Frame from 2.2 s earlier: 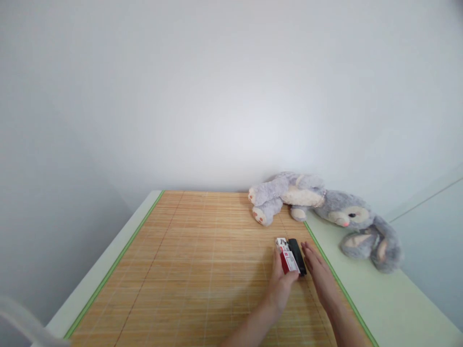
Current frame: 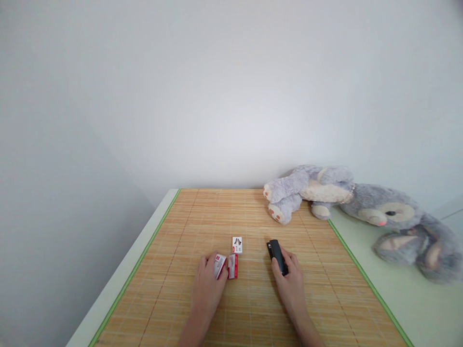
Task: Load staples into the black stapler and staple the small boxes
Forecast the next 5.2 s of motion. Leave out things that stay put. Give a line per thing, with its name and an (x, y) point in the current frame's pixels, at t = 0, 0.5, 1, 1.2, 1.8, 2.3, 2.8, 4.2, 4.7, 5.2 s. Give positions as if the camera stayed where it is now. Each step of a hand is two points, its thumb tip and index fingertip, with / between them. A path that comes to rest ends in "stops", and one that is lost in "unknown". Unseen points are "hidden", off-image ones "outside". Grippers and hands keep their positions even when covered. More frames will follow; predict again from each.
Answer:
black stapler: (277, 256) (278, 257) (268, 258) (259, 258) (246, 256) (260, 256) stops
white and red staple box: (233, 267) (236, 267) (243, 275) (242, 276) (245, 276) (244, 275) (249, 282) (249, 283) (244, 282) (242, 282)
small red-bordered box: (219, 265) (214, 264) (207, 263) stops
left hand: (222, 266)/(219, 253) (235, 272)/(233, 261) (243, 285)/(248, 266) (243, 278)/(245, 260) (244, 286)/(245, 265) (245, 286)/(244, 262) (237, 293)/(243, 277) (239, 293)/(238, 262) (237, 294)/(238, 266) (234, 293)/(237, 281)
right hand: (276, 259)/(277, 247) (275, 259)/(277, 246) (270, 263)/(264, 251) (264, 263)/(255, 254) (245, 262)/(242, 254) (286, 256)/(282, 245) (280, 277)/(274, 281) (249, 266)/(248, 258) (239, 257)/(239, 259) (246, 284)/(242, 288)

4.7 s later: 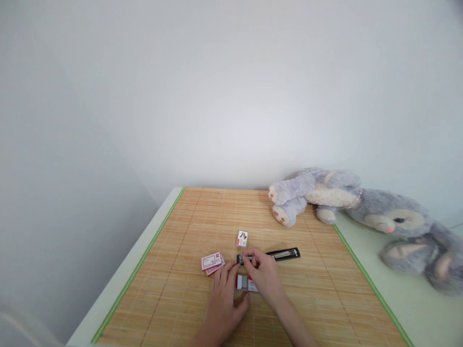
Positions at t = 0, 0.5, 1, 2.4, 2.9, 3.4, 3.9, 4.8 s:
black stapler: (269, 256) (269, 256) (269, 256) (257, 258) (250, 258) (261, 260) (263, 260) (251, 230)
white and red staple box: (248, 283) (246, 284) (248, 283) (252, 286) (252, 286) (225, 283) (214, 280) (225, 274)
left hand: (241, 295)/(242, 267) (238, 294)/(241, 282) (237, 294)/(240, 282) (255, 296)/(252, 263) (254, 297)/(252, 272) (224, 289)/(224, 278) (213, 283)/(214, 273) (229, 272)/(223, 254)
right hand: (244, 258)/(244, 261) (250, 286)/(246, 289) (254, 285)/(250, 284) (273, 258)/(268, 247) (248, 262)/(245, 253) (260, 262)/(256, 252) (264, 263)/(259, 252) (247, 233)/(247, 226)

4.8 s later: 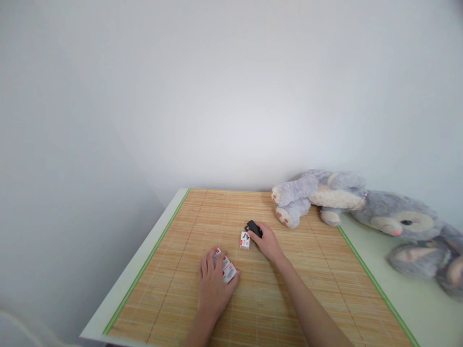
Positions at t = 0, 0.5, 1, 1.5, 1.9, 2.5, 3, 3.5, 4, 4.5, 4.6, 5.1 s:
black stapler: (254, 229) (229, 242) (222, 252) (228, 265) (230, 269) (238, 263) (237, 254) (238, 267) (233, 262) (226, 274) (223, 274) (223, 277)
small white box with black picture: (245, 240) (220, 251) (211, 257) (213, 260) (215, 258) (223, 257) (229, 262) (228, 266) (223, 256) (216, 268) (213, 265) (210, 260)
white and red staple box: (229, 272) (218, 279) (210, 283) (212, 294) (212, 294) (212, 294) (215, 287) (212, 293) (205, 291) (205, 288) (205, 289) (208, 292)
small red-bordered box: (217, 254) (201, 266) (203, 266) (204, 265) (205, 265) (210, 261) (215, 263) (215, 264) (208, 263) (207, 263) (204, 260) (200, 258)
small red-bordered box: (224, 263) (212, 272) (207, 276) (208, 278) (207, 279) hidden hidden (211, 280) (201, 284) hidden hidden hidden
left hand: (233, 271)/(227, 253) (221, 276)/(210, 258) (214, 278)/(199, 257) (201, 268)/(204, 258) (203, 259)/(206, 254) (214, 267)/(213, 252) (219, 286)/(218, 254) (218, 274)/(217, 256) (210, 287)/(203, 260) (211, 280)/(207, 260) (209, 277)/(207, 258) (205, 269)/(204, 254)
right hand: (251, 233)/(251, 226) (227, 243)/(230, 235) (220, 254)/(222, 245) (222, 264)/(224, 256) (224, 270)/(225, 262) (234, 260)/(234, 253) (231, 256)/(232, 246) (232, 259)/(237, 253) (228, 250)/(235, 246) (220, 261)/(227, 258) (217, 261)/(224, 258) (220, 283)/(224, 262)

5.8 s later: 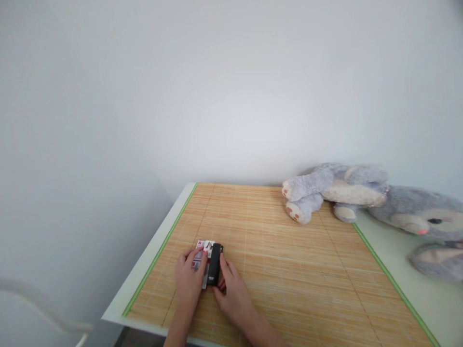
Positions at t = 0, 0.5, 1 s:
white and red staple box: (205, 276) (210, 268) (210, 267)
small red-bordered box: (199, 251) (205, 244) (204, 243)
small red-bordered box: (197, 265) (204, 257) (199, 256)
left hand: (205, 254)/(202, 248) (210, 248)/(208, 241) (206, 247)/(204, 241)
right hand: (218, 289)/(219, 254) (224, 282)/(224, 251) (228, 283)/(229, 250)

